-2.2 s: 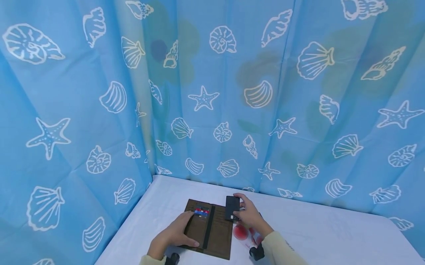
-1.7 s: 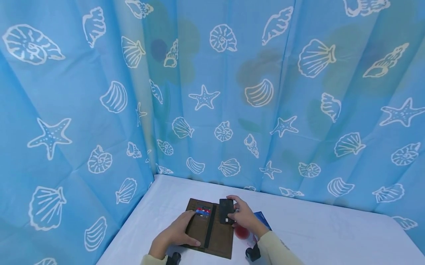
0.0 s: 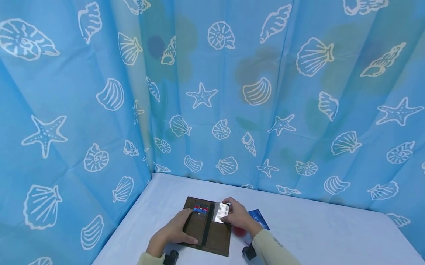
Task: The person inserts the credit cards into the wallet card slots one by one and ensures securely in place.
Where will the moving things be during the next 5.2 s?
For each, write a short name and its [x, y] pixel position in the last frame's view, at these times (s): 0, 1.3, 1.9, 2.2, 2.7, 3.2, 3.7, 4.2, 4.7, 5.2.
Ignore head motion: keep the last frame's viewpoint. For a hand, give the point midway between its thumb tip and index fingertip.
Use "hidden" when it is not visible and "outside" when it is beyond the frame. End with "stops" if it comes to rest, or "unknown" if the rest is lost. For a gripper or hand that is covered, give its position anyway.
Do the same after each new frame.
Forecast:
black credit card: [221, 213] [220, 217] [219, 218] [219, 218] [218, 220] stops
right hand: [224, 208] [223, 214] [223, 214] [223, 214] [222, 217] stops

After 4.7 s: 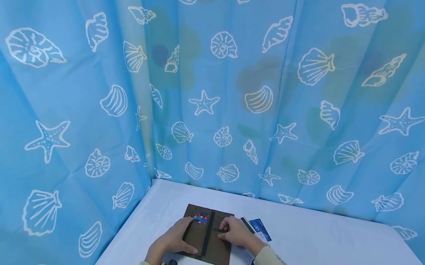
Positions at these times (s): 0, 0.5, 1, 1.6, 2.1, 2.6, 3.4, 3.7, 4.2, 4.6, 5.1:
right hand: [222, 228] [223, 227] [235, 217] [251, 222] [255, 225] [257, 230] [257, 235] [258, 237] [258, 238] [259, 239] [260, 234]

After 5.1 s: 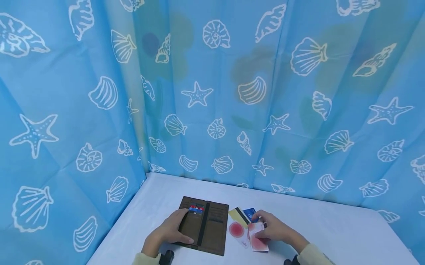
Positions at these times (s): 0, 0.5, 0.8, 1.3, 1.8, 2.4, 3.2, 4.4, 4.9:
white card with red circles: [258, 237] [257, 223] [259, 213] [254, 209] [248, 206] [237, 205] [222, 208] [218, 208] [218, 209]
right hand: [254, 223] [258, 212] [261, 207] [258, 202] [252, 200] [242, 198] [227, 200] [224, 201] [224, 202]

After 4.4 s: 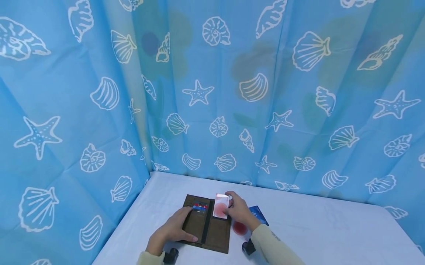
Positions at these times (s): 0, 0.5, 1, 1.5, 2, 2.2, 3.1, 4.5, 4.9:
white card with red circles: [221, 206] [222, 207] [222, 206] [220, 207] [220, 207] [220, 208] [220, 212] [219, 215] [219, 216]
right hand: [227, 199] [228, 200] [227, 199] [225, 199] [224, 200] [225, 201] [224, 209] [222, 212] [222, 214]

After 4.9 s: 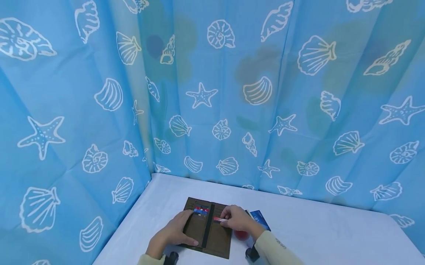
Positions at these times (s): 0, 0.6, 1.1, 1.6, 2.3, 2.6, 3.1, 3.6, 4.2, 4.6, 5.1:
white card with red circles: [243, 236] [243, 236] [243, 236] [243, 236] [243, 236] [243, 236] [243, 236] [245, 235] [246, 235] [253, 235] [260, 238]
right hand: [223, 217] [223, 218] [223, 217] [223, 217] [223, 219] [226, 215] [239, 214] [241, 220] [244, 227] [252, 229] [257, 232]

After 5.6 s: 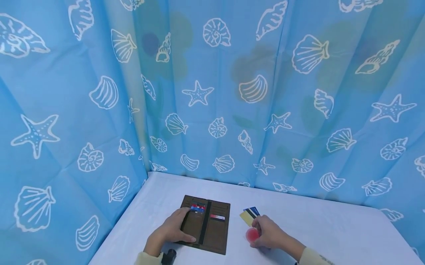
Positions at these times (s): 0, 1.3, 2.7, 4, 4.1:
white card with red circles: [255, 236] [240, 212] [223, 201] [220, 204] [220, 205]
right hand: [253, 231] [242, 199] [228, 192] [226, 196] [226, 196]

